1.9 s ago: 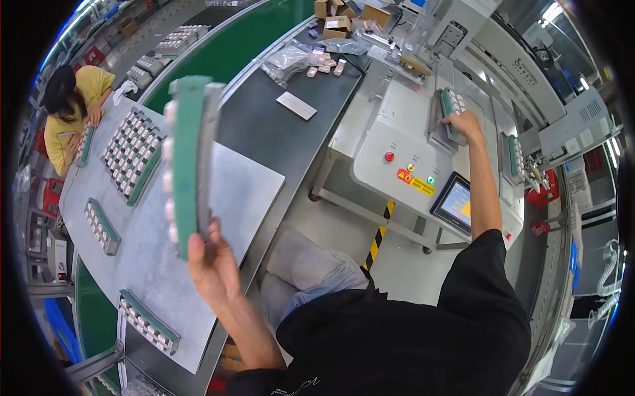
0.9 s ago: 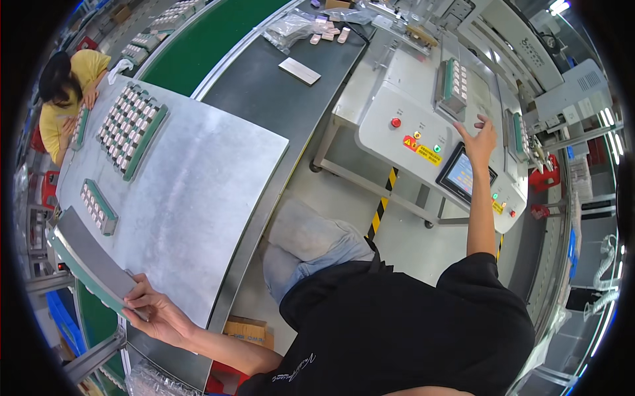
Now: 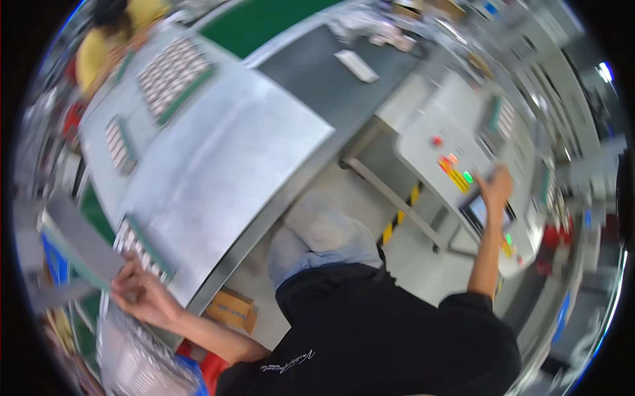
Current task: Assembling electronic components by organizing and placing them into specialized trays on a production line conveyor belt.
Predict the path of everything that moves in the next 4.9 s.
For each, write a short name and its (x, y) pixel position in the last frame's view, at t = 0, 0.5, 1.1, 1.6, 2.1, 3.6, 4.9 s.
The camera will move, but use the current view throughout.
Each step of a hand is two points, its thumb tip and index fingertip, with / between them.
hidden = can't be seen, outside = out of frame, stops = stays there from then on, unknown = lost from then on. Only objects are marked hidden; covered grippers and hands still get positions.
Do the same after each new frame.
green tray of white components: (79, 243) (82, 244) (95, 210) (92, 224) stops
green tray of white components: (142, 251) (142, 251) (142, 251) (142, 251) (144, 249) (195, 155) (197, 164)
green tray of white components: (119, 146) (119, 146) (119, 146) (119, 146) (119, 146) (119, 146) (151, 243)
left hand: (116, 294)/(116, 252) (99, 283)/(92, 272) (96, 217)/(92, 224) (112, 216)/(93, 236) (138, 230)/(126, 215) (176, 124)/(180, 123) (183, 258)/(153, 266)
right hand: (474, 176)/(495, 170) (476, 175)/(494, 174) (472, 179)/(483, 183) (435, 163)/(444, 159) (343, 169)/(345, 158) (225, 190)/(222, 144) (233, 182)/(227, 139)

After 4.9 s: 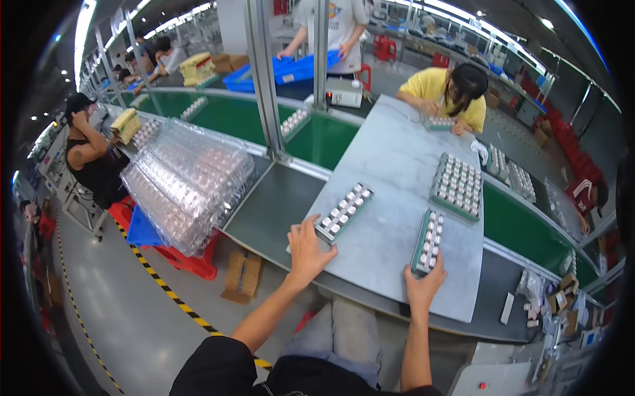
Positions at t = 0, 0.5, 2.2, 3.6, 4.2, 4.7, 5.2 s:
green tray of white components: (429, 243) (384, 231) (339, 217) stops
green tray of white components: (343, 213) (341, 220) (329, 211) stops
left hand: (333, 244)/(318, 215) (334, 258)/(316, 228) (324, 249)/(313, 205) stops
right hand: (409, 269)/(439, 252) (358, 258)/(392, 239) (339, 255)/(367, 230) stops

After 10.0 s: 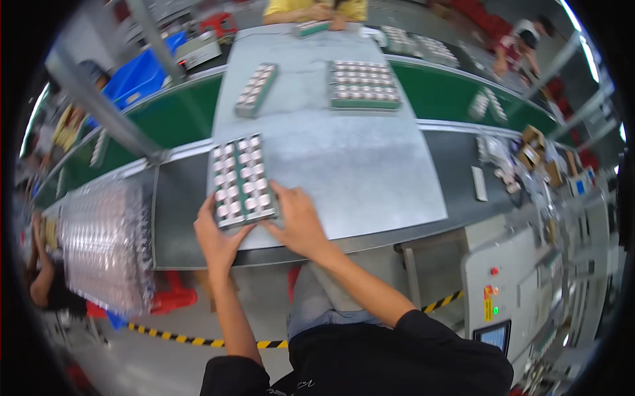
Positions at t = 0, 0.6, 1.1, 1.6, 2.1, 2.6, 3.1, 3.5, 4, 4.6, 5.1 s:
green tray of white components: (256, 89) (253, 90) (278, 89) (288, 166) (281, 170) stops
green tray of white components: (478, 106) (478, 106) (478, 106) (478, 106) (478, 106) (478, 106) (478, 106) (478, 106) (453, 99) (462, 108) (407, 150)
left hand: (252, 223)/(213, 195) (254, 227)/(211, 196) (257, 227)/(215, 194) (255, 225)/(212, 192) (251, 225)/(208, 186) (248, 227)/(209, 191) (249, 226)/(206, 193) (248, 231)/(210, 196) (243, 234)/(203, 196) (161, 220)/(163, 191) (367, 180)/(356, 157)
right hand: (265, 222)/(275, 181) (235, 116)/(275, 88) (274, 118)/(300, 83) (288, 207)/(311, 162) (281, 218)/(301, 165) (285, 221)/(297, 176) (275, 222)/(297, 168) (276, 224)/(299, 173) (442, 95)/(463, 96) (455, 101)/(459, 108) (412, 176)/(422, 148)

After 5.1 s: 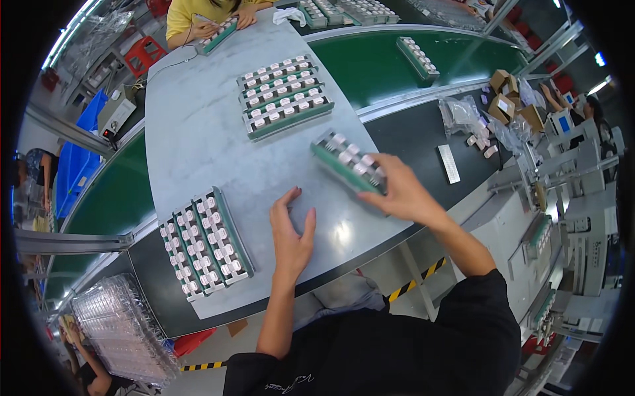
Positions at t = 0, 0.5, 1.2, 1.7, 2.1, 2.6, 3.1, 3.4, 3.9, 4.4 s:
green tray of white components: (350, 165) (335, 191) (335, 191) (335, 191) (335, 191) (323, 183) stops
green tray of white components: (418, 58) (418, 58) (364, 25) (259, 55) (267, 62) stops
left hand: (313, 214)/(294, 190) (315, 213)/(292, 187) (317, 215)/(299, 193) (315, 217)/(301, 196) (312, 212)/(301, 194) (283, 201)/(275, 187) (211, 266)/(205, 248) (257, 303)/(262, 290) (392, 312)/(397, 304) (360, 290)/(363, 287)
right hand: (363, 195)/(368, 155) (384, 71)/(405, 59) (369, 39)/(390, 41) (257, 58)/(265, 48) (257, 60)/(266, 55) (323, 220)/(344, 172) (361, 230)/(398, 209) (532, 305)/(537, 321) (532, 307)/(534, 324) (524, 283)/(535, 295)

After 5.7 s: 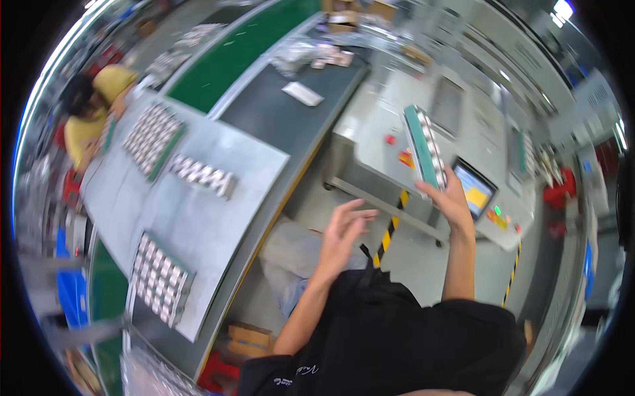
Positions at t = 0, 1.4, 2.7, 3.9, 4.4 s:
green tray of white components: (425, 148) (110, 266) (109, 284) stops
green tray of white components: (171, 270) (165, 237) (343, 201) (453, 106) (450, 102)
left hand: (360, 219)/(359, 201) (125, 262)/(118, 276) (135, 315)/(136, 312) stops
right hand: (418, 184)/(429, 168) (206, 251)/(177, 210) (364, 243)/(372, 211) (444, 133)/(474, 112) (446, 144)/(479, 120)

